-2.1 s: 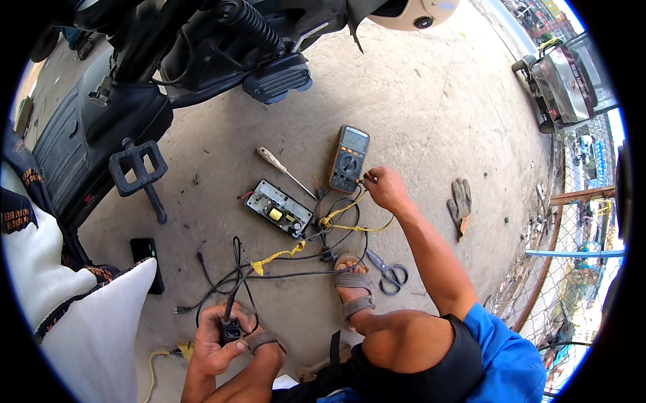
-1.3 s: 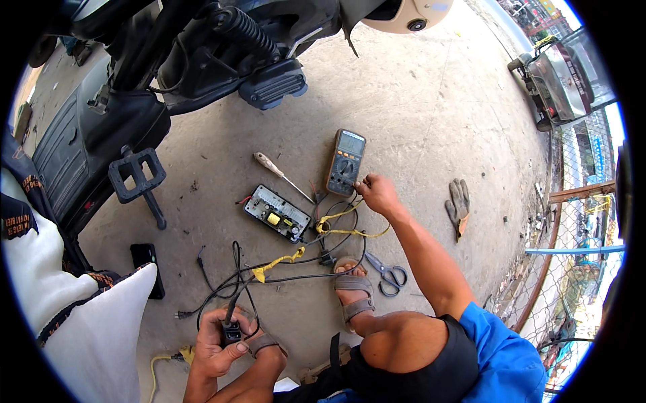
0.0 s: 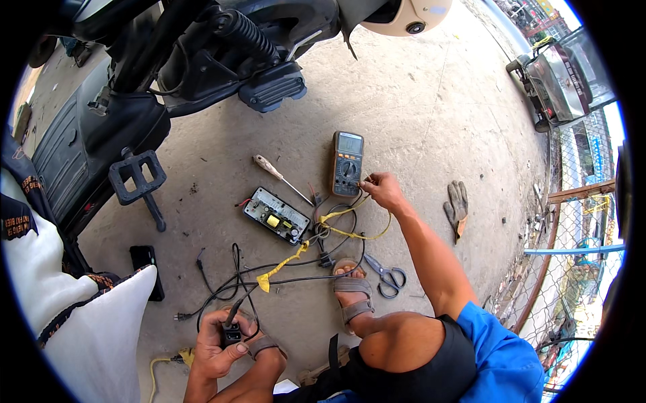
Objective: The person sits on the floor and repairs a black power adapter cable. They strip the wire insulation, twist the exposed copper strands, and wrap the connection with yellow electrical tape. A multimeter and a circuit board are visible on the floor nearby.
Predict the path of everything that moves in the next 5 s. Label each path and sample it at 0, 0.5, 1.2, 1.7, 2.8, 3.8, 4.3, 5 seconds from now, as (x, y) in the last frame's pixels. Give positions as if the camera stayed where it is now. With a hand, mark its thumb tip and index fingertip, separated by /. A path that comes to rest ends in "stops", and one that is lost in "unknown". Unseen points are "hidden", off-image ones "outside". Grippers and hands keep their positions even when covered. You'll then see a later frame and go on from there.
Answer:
multimeter test probes with yellow leads: (370, 180) (365, 183) (362, 178) (371, 178) (373, 174) (264, 304) (238, 298) (246, 278)
left hand: (251, 349)/(230, 319) (252, 350)/(231, 319) (250, 351)/(230, 321) (248, 351)/(228, 322) (250, 348)/(235, 321) (258, 342)/(247, 307) (238, 345)/(248, 318) (229, 332)/(252, 318)
right hand: (361, 182)/(365, 186) (356, 186)/(361, 182) (350, 184)/(362, 188) (356, 181)/(369, 190) (359, 174)/(370, 182) (259, 321)/(253, 311) (232, 315)/(233, 307) (234, 297)/(236, 287)

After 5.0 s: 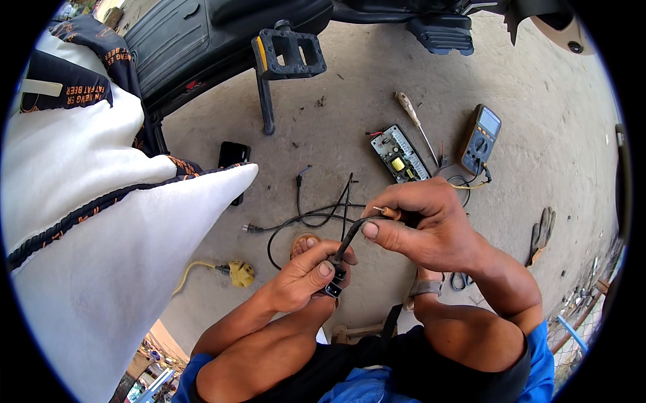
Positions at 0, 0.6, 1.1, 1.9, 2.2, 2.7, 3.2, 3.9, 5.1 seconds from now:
black power cable with connector and yellow tape: (334, 278) (336, 277) (336, 277) (335, 279) (332, 275) (324, 267) (287, 294) (253, 368) (330, 305)
multimeter test probes with yellow leads: (391, 214) (410, 210) (404, 218) (390, 214) (399, 202) (475, 241) (457, 181) (510, 189) (480, 241)
left hand: (329, 267)/(354, 259) (329, 261)/(355, 250) (325, 260)/(354, 255) (319, 264)/(346, 263) (317, 261)/(344, 256) (312, 257)/(338, 250) (266, 281)/(300, 276) (223, 360)/(255, 341) (309, 287)/(337, 283)
right hand: (369, 231)/(371, 220) (385, 228)/(383, 214) (384, 233)/(381, 222) (365, 236)/(364, 219) (370, 234)/(369, 204) (441, 257)/(445, 248) (437, 189)/(432, 195) (488, 183)/(481, 186) (452, 258)/(461, 250)

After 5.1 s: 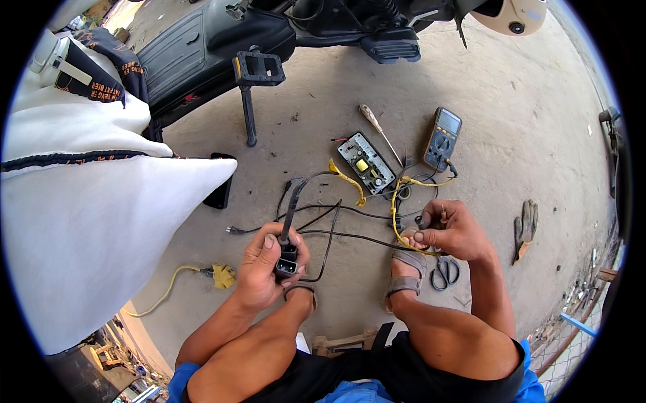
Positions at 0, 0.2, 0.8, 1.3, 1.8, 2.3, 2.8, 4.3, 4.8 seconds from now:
black power cable with connector and yellow tape: (287, 261) (298, 262) (304, 261) (313, 274) (318, 268) (315, 267) (304, 271) (291, 296) (286, 301)
multimeter test probes with yellow leads: (443, 219) (395, 235) (361, 242) (360, 240) (373, 245) (371, 249) (382, 250) (376, 261) (411, 286)
black cable with round plug: (422, 221) (361, 238) (324, 234) (313, 239) (311, 235) (313, 234) (308, 239) (301, 264) (294, 269)
left hand: (267, 238)/(294, 242) (282, 240)/(307, 244) (288, 245)/(311, 244) (304, 267)/(330, 263) (315, 268)/(331, 259) (312, 267)/(336, 248) (290, 263)/(328, 256) (325, 303)/(323, 287) (319, 302)/(313, 287)
right hand: (415, 237)/(425, 230) (363, 257)/(370, 242) (329, 252)/(334, 239) (323, 246)/(339, 239) (337, 248)/(347, 233) (332, 265)/(331, 245) (338, 260)/(341, 242) (371, 278)/(348, 250) (411, 300)/(395, 287)

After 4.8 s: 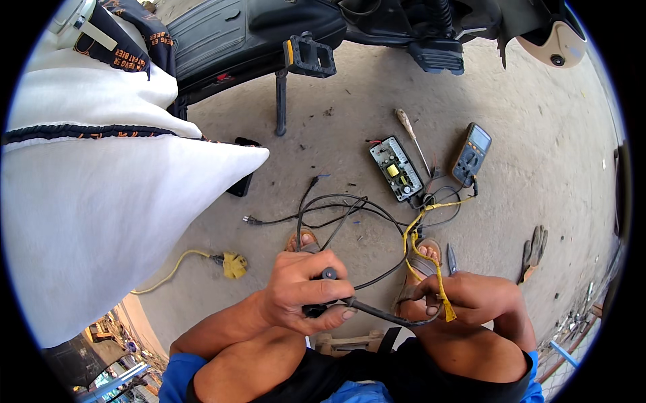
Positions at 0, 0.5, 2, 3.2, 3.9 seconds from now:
black power cable with connector and yellow tape: (317, 306) (329, 310) (345, 313) (339, 314) (335, 312)
multimeter test probes with yellow leads: (434, 299) (509, 245) (387, 277) stops
black cable with round plug: (329, 274) (342, 278) (361, 283) (355, 284) (349, 282)
left hand: (350, 309)/(347, 294) (361, 311)/(360, 297) (368, 312)/(370, 299) (365, 313)/(369, 300) (362, 311)/(371, 295)
right hand: (433, 313)/(419, 298) (490, 266)/(480, 225) (410, 298)/(397, 279) (403, 291)/(389, 275) (398, 295)/(389, 274)

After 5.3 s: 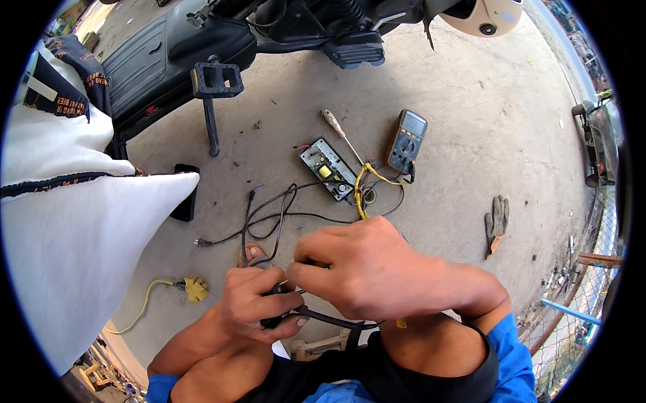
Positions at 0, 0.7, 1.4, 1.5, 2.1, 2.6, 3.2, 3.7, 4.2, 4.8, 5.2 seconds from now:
black power cable with connector and yellow tape: (274, 319) (276, 320) (277, 319) (275, 320) (274, 318) (263, 307) (261, 291) stops
multimeter test probes with yellow leads: (298, 275) (300, 279) (301, 278) (296, 281) (299, 276) (378, 204) (371, 292) (355, 281) (357, 285) (358, 289) (359, 290)
black cable with round plug: (279, 288) (285, 289) (287, 288) (281, 289) (280, 289) (268, 275) (262, 260) (264, 259) stops
left hand: (301, 312)/(297, 299) (303, 316)/(300, 301) (306, 315)/(303, 302) (301, 315)/(299, 301) (301, 314)/(300, 298) (295, 303)/(289, 290) (293, 284)/(285, 273) (304, 294)/(291, 274) (306, 296)/(292, 275) (304, 291)/(292, 278) (301, 293)/(292, 279)
right hand: (320, 289)/(301, 273) (327, 286)/(302, 275) (323, 295)/(321, 279) (321, 298)/(315, 280) (318, 296)/(300, 276) (361, 219)/(363, 197) (335, 310)/(327, 271) (312, 286)/(299, 274) (312, 287)/(301, 275) (314, 293)/(301, 279) (317, 294)/(302, 277)

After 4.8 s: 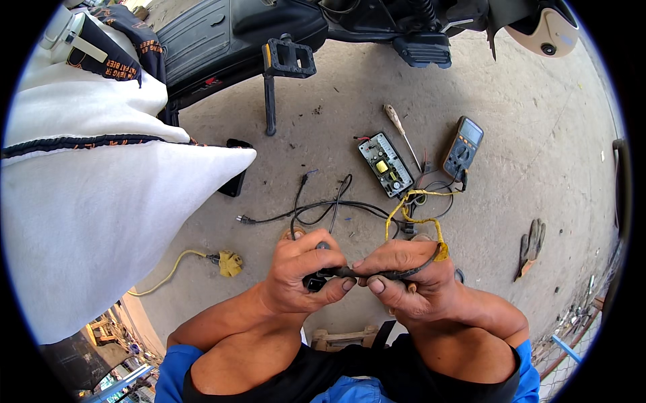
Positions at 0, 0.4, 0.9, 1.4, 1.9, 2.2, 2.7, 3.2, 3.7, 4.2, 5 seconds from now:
black power cable with connector and yellow tape: (316, 279) (315, 282) (310, 289) (319, 301) (321, 306) (320, 306) (324, 305) (317, 303) (319, 305) (320, 306) (315, 299)
multimeter test probes with yellow leads: (412, 288) (412, 290) (501, 263) (388, 257) (350, 274) (349, 274) (352, 271) (347, 270) (350, 271) (349, 272) (357, 257)
black cable with round plug: (323, 247) (322, 248) (316, 257) (327, 271) (332, 278) (331, 277) (335, 276) (324, 276) (330, 276) (333, 276) (322, 271)
left hand: (353, 283)/(344, 269) (350, 285)/(344, 269) (340, 291)/(337, 277) (346, 301)/(344, 286) (344, 303)/(345, 289) (345, 303)/(347, 288) (347, 302)/(348, 289) (338, 301)/(342, 287) (344, 303)/(344, 289) (344, 303)/(345, 289) (341, 299)/(340, 284)
right hand: (368, 287)/(359, 270) (370, 288)/(360, 269) (517, 298)/(479, 279) (397, 275)/(373, 240) (387, 287)/(376, 273) (388, 285)/(375, 273) (381, 287)/(380, 270) (369, 282)/(369, 262) (381, 283)/(384, 272) (380, 288)/(378, 273) (375, 274)/(380, 253)

